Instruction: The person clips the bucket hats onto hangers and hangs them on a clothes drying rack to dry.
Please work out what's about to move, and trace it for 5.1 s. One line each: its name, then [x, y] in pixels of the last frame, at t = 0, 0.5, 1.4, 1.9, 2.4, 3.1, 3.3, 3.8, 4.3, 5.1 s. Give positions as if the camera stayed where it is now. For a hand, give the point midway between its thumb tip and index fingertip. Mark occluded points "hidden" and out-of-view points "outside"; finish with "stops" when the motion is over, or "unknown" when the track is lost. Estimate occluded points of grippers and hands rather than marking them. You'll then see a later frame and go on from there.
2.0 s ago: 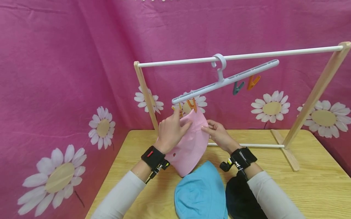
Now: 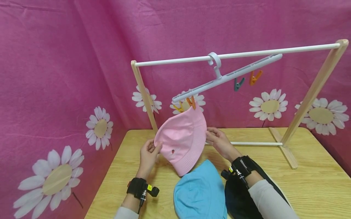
pink bucket hat: [183, 139] [186, 139] [192, 131] stops
left hand: [164, 140] [166, 145] [184, 167] [189, 173] [190, 178] [191, 176] [191, 175] [192, 173] [192, 174] [198, 172]
right hand: [206, 130] [213, 136] [213, 155] [210, 158] [209, 160] [209, 160] [209, 160] [208, 159] [207, 162] [211, 160]

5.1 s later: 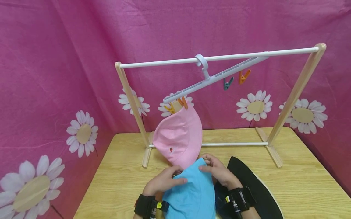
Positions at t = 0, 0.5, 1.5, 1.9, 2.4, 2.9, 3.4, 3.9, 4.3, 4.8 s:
light blue bucket hat: [191, 192] [189, 187] [188, 182] [188, 182] [189, 181] [189, 180] [190, 178] [194, 176] [198, 171] [204, 167]
left hand: [188, 175] [185, 169] [182, 163] [183, 164] [184, 164] [186, 162] [188, 157] [191, 153] [192, 151] [198, 146]
right hand: [200, 162] [201, 156] [196, 155] [196, 154] [198, 154] [198, 153] [201, 147] [205, 143] [210, 137] [213, 134]

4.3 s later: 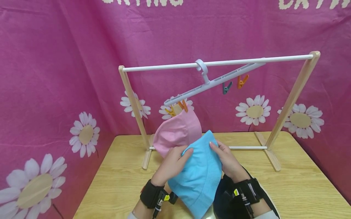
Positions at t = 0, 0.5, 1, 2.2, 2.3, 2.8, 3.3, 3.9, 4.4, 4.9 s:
light blue bucket hat: [197, 173] [202, 169] [204, 164] [212, 151] stops
left hand: [191, 153] [198, 148] [200, 145] [212, 117] [215, 114] [225, 99] [227, 87] [234, 86] [234, 89] [234, 93]
right hand: [209, 140] [212, 137] [215, 132] [223, 121] stops

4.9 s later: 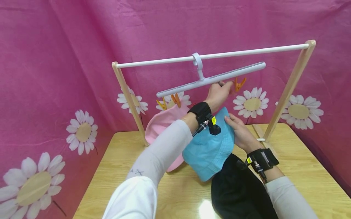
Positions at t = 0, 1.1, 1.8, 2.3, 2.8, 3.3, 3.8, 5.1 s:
light blue bucket hat: [210, 147] [211, 140] [212, 137] [212, 136] [213, 134] [216, 133] [217, 130] [219, 123]
left hand: [230, 86] [228, 89] [227, 91] [231, 91] [235, 93] [235, 90] [231, 91] [208, 123]
right hand: [222, 115] [224, 110] [224, 106] [224, 106] [224, 105] [226, 114] [231, 117] [231, 121]

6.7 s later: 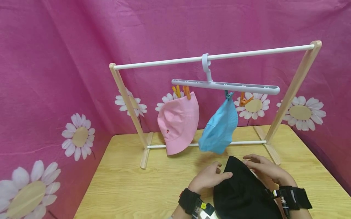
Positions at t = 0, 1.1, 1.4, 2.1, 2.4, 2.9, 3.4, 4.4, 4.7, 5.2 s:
black bucket hat: [243, 192] [241, 191] [239, 190] [236, 187] [233, 186] [229, 186] [228, 184] [227, 179] stops
left hand: [227, 168] [226, 179] [227, 179] [229, 176] [226, 175] [223, 172] [222, 172] [217, 157] stops
right hand: [243, 159] [239, 168] [237, 166] [236, 159] [234, 158] [230, 160] [228, 157] [235, 150] [236, 149] [237, 145]

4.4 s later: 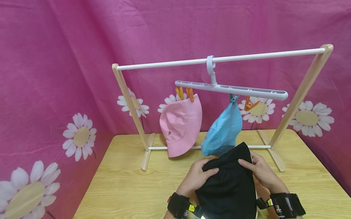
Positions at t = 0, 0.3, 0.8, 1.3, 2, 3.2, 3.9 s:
black bucket hat: [229, 185] [230, 185] [228, 185] [228, 184] [227, 183] [229, 178] [228, 171]
left hand: [220, 162] [220, 161] [219, 160] [221, 161] [223, 156] [231, 149] [233, 144]
right hand: [238, 155] [239, 153] [241, 150] [243, 149] [241, 147] [242, 140] [243, 135]

